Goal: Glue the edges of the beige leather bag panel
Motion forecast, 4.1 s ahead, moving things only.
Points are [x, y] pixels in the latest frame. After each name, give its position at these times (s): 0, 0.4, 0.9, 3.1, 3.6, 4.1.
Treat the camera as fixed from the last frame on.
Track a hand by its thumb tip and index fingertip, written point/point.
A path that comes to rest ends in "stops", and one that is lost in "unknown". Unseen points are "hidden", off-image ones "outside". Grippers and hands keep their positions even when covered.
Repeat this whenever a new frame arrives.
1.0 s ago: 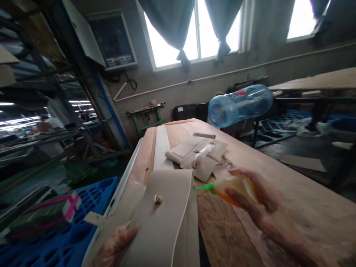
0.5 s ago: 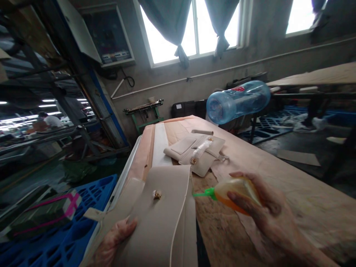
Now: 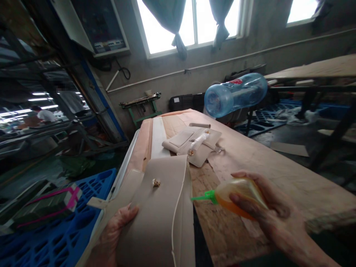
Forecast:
beige leather bag panel with gold clasp: [157, 209] [154, 214] [157, 209] [151, 222] [156, 219] [151, 217]
glue squeeze bottle with green nozzle: [239, 197] [253, 223] [232, 186] hidden hidden outside
left hand: [142, 207]/[144, 206] [141, 207]/[146, 205] [141, 207]/[144, 207] [138, 207]/[143, 203] [154, 174]/[161, 172] [127, 246]/[127, 230]
right hand: [230, 188]/[233, 179] [243, 212]/[244, 197] [226, 182]/[229, 171] unknown

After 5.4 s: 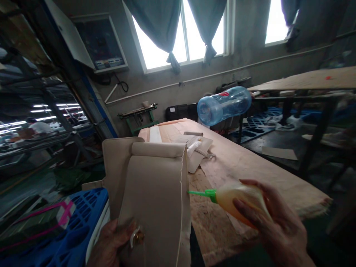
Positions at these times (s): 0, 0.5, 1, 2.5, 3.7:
beige leather bag panel with gold clasp: [153, 200] [151, 202] [148, 206] [143, 203] [137, 206]
glue squeeze bottle with green nozzle: [241, 201] [242, 220] [250, 235] [256, 250] [262, 265]
left hand: [137, 220]/[139, 216] [137, 223]/[138, 216] [138, 228]/[138, 222] [138, 232]/[134, 225] [135, 245]/[128, 238]
right hand: [237, 194]/[243, 184] [235, 213]/[238, 200] [244, 216]/[246, 206] [248, 233]/[252, 219] [251, 253]/[250, 229]

